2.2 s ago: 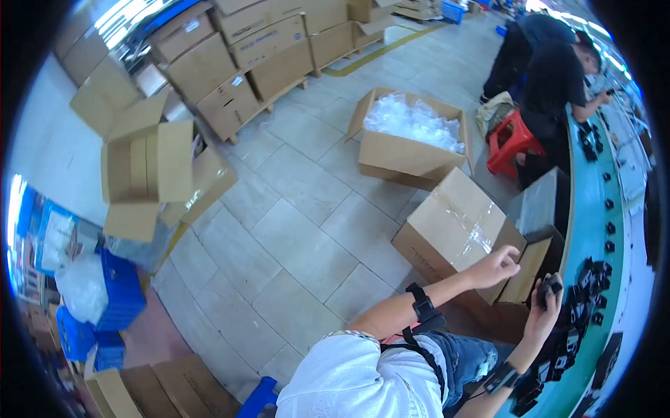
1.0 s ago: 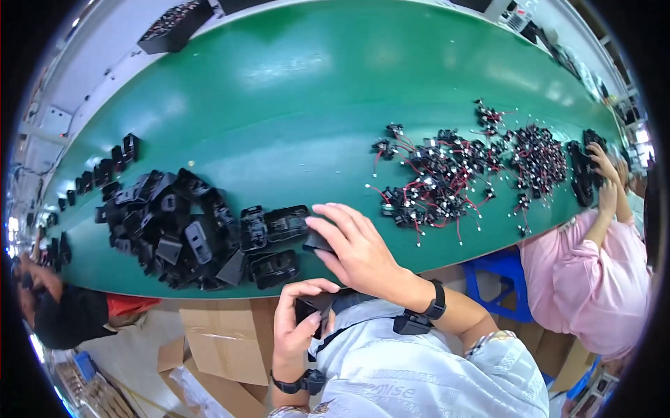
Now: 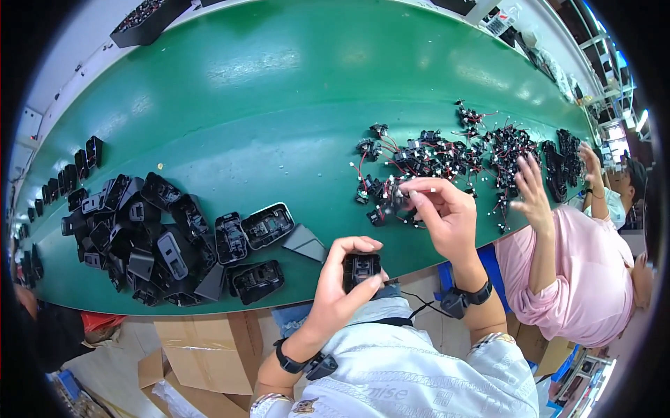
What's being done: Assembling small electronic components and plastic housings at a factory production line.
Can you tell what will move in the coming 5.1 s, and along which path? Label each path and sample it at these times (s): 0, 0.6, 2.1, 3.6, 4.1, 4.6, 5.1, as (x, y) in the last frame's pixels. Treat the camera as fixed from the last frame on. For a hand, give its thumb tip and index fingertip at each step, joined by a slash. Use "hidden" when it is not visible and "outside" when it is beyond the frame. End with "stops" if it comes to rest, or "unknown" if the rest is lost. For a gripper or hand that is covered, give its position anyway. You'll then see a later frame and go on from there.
black plastic housing: (362, 272) (365, 249) (357, 296) (347, 280) (314, 254) (323, 249) (338, 255)
small component with red wire: (402, 201) (377, 214) (362, 268) (368, 259) (345, 245) (337, 270) (348, 270)
left hand: (381, 279)/(370, 244) (385, 232)/(373, 209) (351, 262)/(365, 257) (334, 266)/(350, 240) (290, 264)/(294, 204) (308, 260)/(307, 210) (328, 268)/(323, 212)
right hand: (415, 192)/(409, 183) (396, 210)/(397, 207) (377, 280)/(368, 272) (371, 263)/(384, 259) (347, 242)/(361, 235) (342, 272)/(342, 271) (349, 271)/(366, 271)

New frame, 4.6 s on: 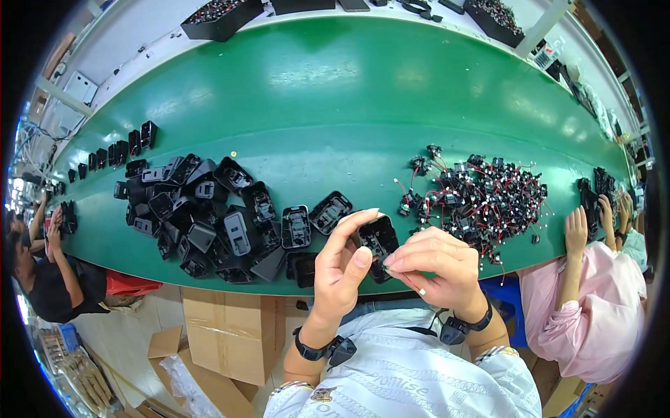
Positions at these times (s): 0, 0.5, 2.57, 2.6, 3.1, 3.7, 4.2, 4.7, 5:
black plastic housing: (379, 247) (391, 253) (395, 258) (402, 255) (415, 252) (389, 294) (397, 299) (400, 287) (382, 281)
small component with red wire: (388, 265) (397, 267) (410, 265) (410, 265) hidden hidden hidden hidden hidden
left hand: (367, 253)/(369, 213) (382, 261)/(383, 217) (390, 267)/(395, 220) (395, 263)/(395, 214) (405, 260)/(398, 216) (394, 317)/(398, 266) (399, 307)/(397, 284) (398, 300)/(395, 259) (398, 314)/(377, 243)
right hand: (391, 269)/(393, 265) (396, 269)/(412, 269) (405, 295)/(409, 268) (411, 298)/(415, 268) (448, 262)/(410, 247) (415, 318)/(407, 295) (415, 310)/(410, 288) (407, 310)/(409, 279) (401, 308)/(394, 286)

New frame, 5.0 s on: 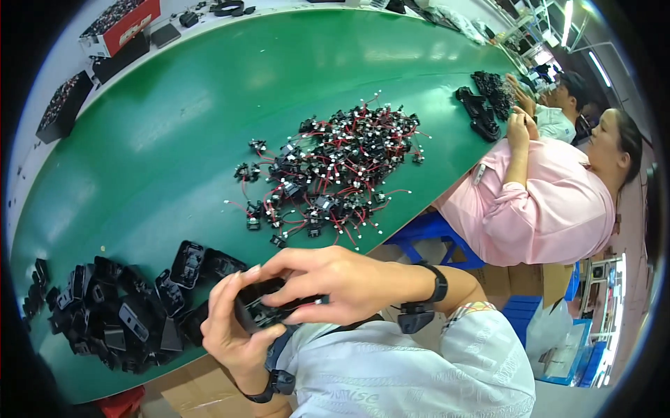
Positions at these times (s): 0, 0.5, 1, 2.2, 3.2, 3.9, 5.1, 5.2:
black plastic housing: (263, 304) (266, 275) (194, 104) (176, 129) stops
black plastic housing: (223, 266) (223, 266) (223, 266) (267, 262) (260, 281) (264, 281) stops
small component with red wire: hidden hidden hidden (273, 133) (268, 242) (288, 277) (294, 292) (296, 300)
left hand: (291, 331)/(233, 271) (306, 275)/(275, 233) (265, 288)/(240, 264) (286, 276)/(270, 261) (291, 286)/(227, 256) (301, 287)/(238, 256) (305, 297)/(259, 260) (308, 304)/(256, 263)
right hand: (297, 320)/(274, 304) (317, 253)/(279, 266) (219, 114)/(239, 98) (280, 143)/(268, 138) (275, 242)/(262, 232) (294, 281)/(291, 269) (299, 295)/(289, 284) (302, 302)/(291, 292)

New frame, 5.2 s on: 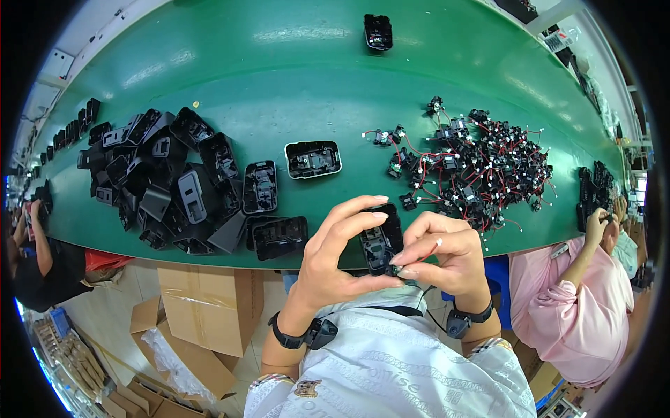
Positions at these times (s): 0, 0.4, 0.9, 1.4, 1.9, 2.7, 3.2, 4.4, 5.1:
black plastic housing: (381, 239) (381, 247) (384, 251) (386, 252) (404, 235) (418, 19) (388, 38) (365, 36) (365, 36)
black plastic housing: (313, 159) (313, 159) (313, 159) (313, 159) (313, 159) (313, 159) (312, 157) (380, 245) (385, 270)
small component with red wire: (395, 270) (394, 277) (386, 269) (380, 276) hidden hidden hidden hidden hidden
small component with red wire: hidden hidden hidden hidden hidden hidden hidden (437, 192) (398, 257)
left hand: (400, 279)/(383, 212) (403, 289)/(380, 215) (403, 289)/(387, 220) (404, 293)/(388, 225) (429, 263)/(409, 198) (360, 211)/(336, 155) (329, 186)/(324, 136) (385, 278)/(385, 214) (395, 261)/(397, 247)
right hand: (398, 274)/(396, 259) (395, 278)/(400, 272) (393, 270)/(395, 265) (392, 287)/(381, 261) (434, 245)/(400, 252) (419, 37)/(433, 34) (386, 64)/(398, 47) (433, 201)/(427, 171) (405, 279)/(405, 243)

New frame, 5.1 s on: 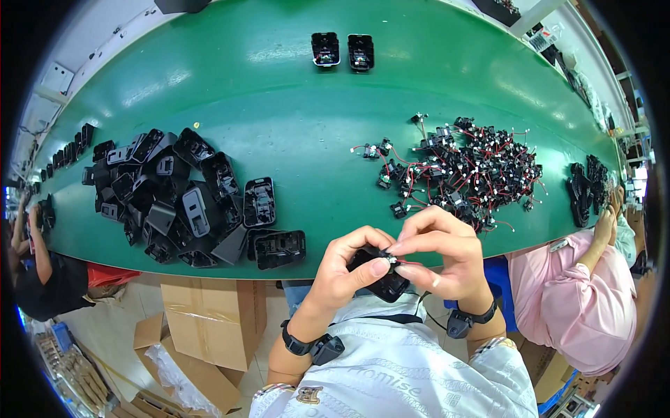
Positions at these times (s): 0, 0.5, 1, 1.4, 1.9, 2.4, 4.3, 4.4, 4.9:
black plastic housing: (379, 274) (368, 268) (378, 256) (383, 253) (377, 253) (365, 246) (345, 53) stops
black plastic housing: (280, 249) (280, 249) (280, 249) (280, 249) (280, 249) (280, 249) (280, 249) (282, 245) (318, 253)
small component with red wire: (390, 260) (374, 286) hidden hidden hidden hidden hidden hidden hidden
left hand: (388, 265)/(390, 253) (345, 208)/(378, 245) (384, 208)/(374, 230) (383, 243)/(388, 218) (393, 233)/(370, 223) (385, 234)/(366, 218) (302, 269)/(288, 255) (305, 268)/(292, 254) (345, 262)/(345, 236)
right hand: (398, 281)/(396, 247) (386, 293)/(379, 289) (390, 275)/(381, 270) (394, 273)/(392, 264) (409, 269)/(381, 263) (399, 264)/(371, 259) (389, 82)/(385, 57) (392, 97)/(386, 71) (372, 145)/(367, 130)

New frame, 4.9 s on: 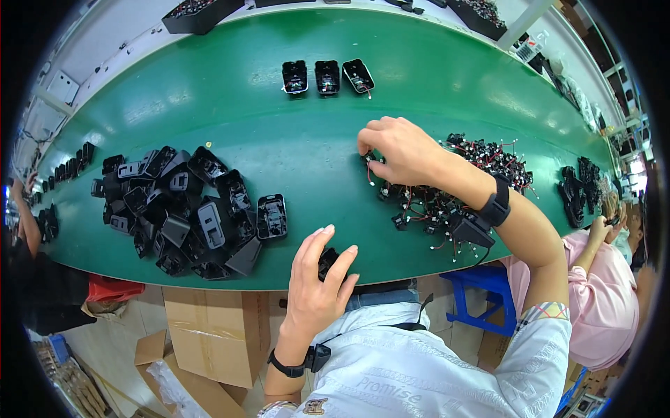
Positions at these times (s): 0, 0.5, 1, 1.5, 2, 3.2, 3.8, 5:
black plastic housing: (328, 263) (356, 258) (369, 264) (366, 275) (371, 272) (370, 238) (376, 67) (361, 74)
black plastic housing: hidden (308, 225) (308, 225) (308, 225) (308, 225) (308, 225) (308, 225) (337, 237)
small component with red wire: (371, 159) (414, 192) (384, 263) (376, 288) hidden hidden hidden hidden
left hand: (352, 273)/(353, 248) (399, 282)/(366, 215) (391, 290)/(372, 234) (397, 318)/(361, 247) (400, 301)/(370, 245) (390, 257)/(356, 211) (336, 236)/(329, 216) (351, 254)/(344, 219)
right hand: (373, 164)/(369, 150) (422, 192)/(420, 186) (393, 273)/(394, 266) (385, 297)/(388, 294) (387, 293)/(379, 288) (405, 239)/(373, 249) (371, 74)/(380, 72) (393, 161)/(393, 144)

